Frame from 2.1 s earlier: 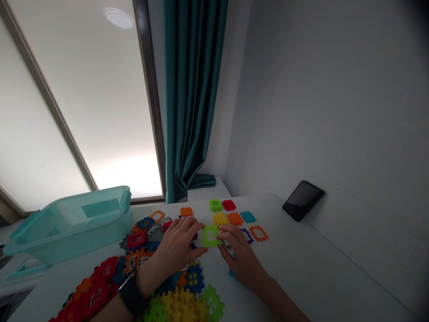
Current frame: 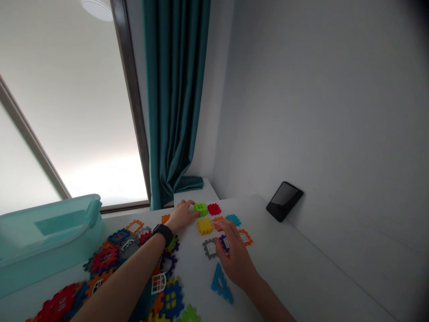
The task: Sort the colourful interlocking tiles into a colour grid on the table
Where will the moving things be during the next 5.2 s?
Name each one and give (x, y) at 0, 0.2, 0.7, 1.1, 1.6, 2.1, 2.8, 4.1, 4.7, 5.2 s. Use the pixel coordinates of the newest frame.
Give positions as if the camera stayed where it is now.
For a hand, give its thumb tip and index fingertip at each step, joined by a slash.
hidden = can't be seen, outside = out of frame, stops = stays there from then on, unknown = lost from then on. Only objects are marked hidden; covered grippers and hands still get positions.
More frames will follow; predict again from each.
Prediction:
dark blue window tile: (172, 300) (172, 300) (172, 300) (172, 300) (172, 300) (172, 300) (172, 293) (147, 277) (157, 291) (150, 280)
left hand: (199, 213)/(195, 205) (199, 213)/(195, 205) (197, 214)/(193, 203) (186, 226)/(188, 219) (164, 278)/(172, 267) (154, 303)/(162, 295) (149, 300)/(159, 288) (148, 294)/(136, 279) (149, 305)/(153, 273) (145, 297)/(145, 269)
right hand: (220, 240)/(213, 226) (220, 240)/(212, 226) (219, 241)/(212, 227) (215, 243)/(207, 231) (193, 270)/(184, 270) (182, 308)/(172, 299) (181, 308)/(170, 286) (158, 286)/(160, 269) (163, 274)/(164, 278) (161, 291)/(151, 273)

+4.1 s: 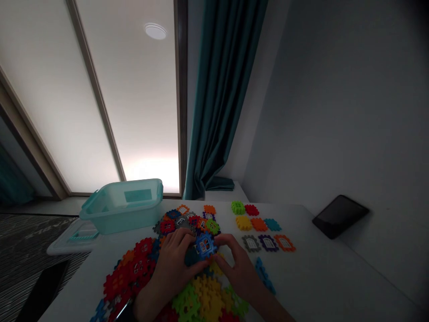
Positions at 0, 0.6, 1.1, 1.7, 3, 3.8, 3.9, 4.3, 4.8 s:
dark blue window tile: (205, 246) (213, 258) (206, 249) (205, 246) (207, 247) (205, 245) (206, 245) (207, 245) (213, 245)
left hand: (204, 260)/(196, 246) (204, 268)/(209, 245) (200, 262)/(201, 240) (199, 257)/(199, 237) (198, 247)/(192, 259) (199, 256)/(199, 236) (200, 257)/(200, 236) (203, 259)/(201, 239) (208, 256)/(207, 242)
right hand: (215, 254)/(214, 243) (217, 247)/(216, 251) (214, 260)/(208, 244) (217, 254)/(209, 246) (218, 246)/(216, 253) (219, 256)/(211, 251) (218, 257)/(210, 249) (217, 255)/(211, 248) (222, 254)/(215, 247)

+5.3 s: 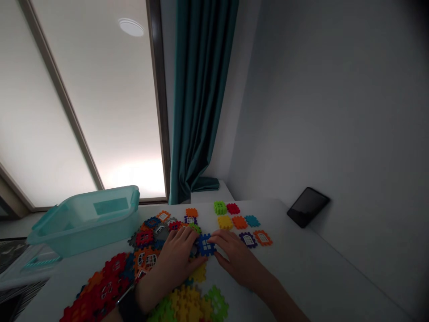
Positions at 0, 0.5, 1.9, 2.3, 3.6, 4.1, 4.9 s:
dark blue window tile: (206, 245) (238, 222) hidden (245, 208) stops
lime green window tile: (216, 302) (216, 302) (216, 302) (216, 302) (216, 302) (217, 305) (218, 288)
left hand: (202, 258)/(201, 243) (215, 246)/(216, 237) (219, 245)/(218, 240) (220, 247)/(219, 241) (189, 255)/(193, 250) (189, 293)/(197, 285) (190, 310)/(200, 305)
right hand: (218, 252)/(208, 246) (247, 230)/(240, 226) unknown

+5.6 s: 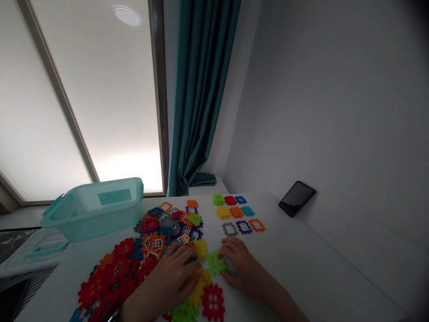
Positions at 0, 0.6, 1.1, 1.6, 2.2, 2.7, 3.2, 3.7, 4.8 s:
lime green window tile: (217, 263) (189, 240) (180, 245) (181, 248) (180, 244) (182, 245) (184, 245) (184, 247) (179, 242)
left hand: (194, 278)/(202, 274) (184, 256)/(189, 233) (177, 257)/(176, 239) (180, 262)/(176, 243) (175, 255)/(174, 236) (179, 256)/(176, 246) (176, 245)/(167, 260) (177, 246)/(173, 258) (168, 242)/(171, 245)
right hand: (229, 273)/(220, 263) (198, 248)/(191, 237) (189, 254)/(183, 244) (195, 257)/(183, 249) (193, 252)/(185, 239) (196, 248)/(190, 250) (193, 239)/(195, 249) (193, 247)/(192, 251) (192, 250)/(188, 255)

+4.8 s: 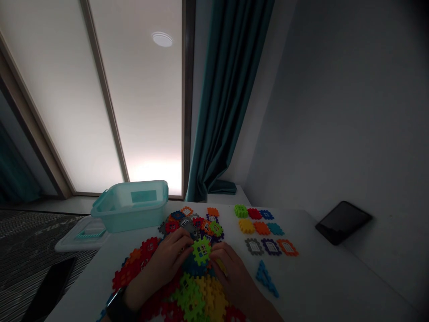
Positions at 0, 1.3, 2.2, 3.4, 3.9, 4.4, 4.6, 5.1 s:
lime green window tile: (202, 250) (205, 256) (207, 248) (242, 209) stops
left hand: (191, 248)/(193, 252) (199, 258)/(194, 264) (197, 264)/(199, 244) (240, 214)/(236, 207) stops
right hand: (214, 261)/(210, 266) (217, 259)/(211, 263) (219, 256)/(214, 256) (270, 239)/(263, 231) (274, 239)/(267, 230) stops

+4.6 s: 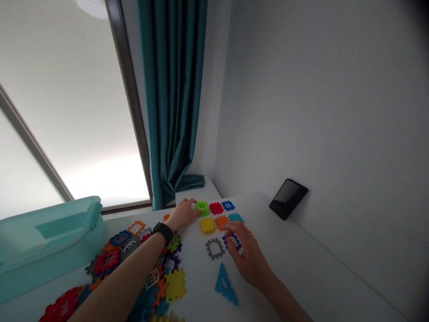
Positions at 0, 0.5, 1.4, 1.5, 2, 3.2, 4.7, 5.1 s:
solid yellow tile: (176, 285) (176, 285) (176, 285) (176, 285) (176, 285) (161, 285) (145, 300) (147, 295)
left hand: (200, 211)/(197, 204) (200, 212)/(198, 204) (172, 247)/(176, 236) (164, 257)/(170, 245) (135, 299)/(147, 284) (141, 319)/(145, 277) (139, 317)/(139, 285) (130, 312)/(135, 291)
right hand: (230, 239)/(223, 232) (230, 239)/(223, 233) (216, 249)/(209, 244) (214, 252)/(206, 247) (192, 286)/(178, 284) (168, 296)/(155, 274) (164, 306)/(143, 289) (161, 305)/(145, 287)

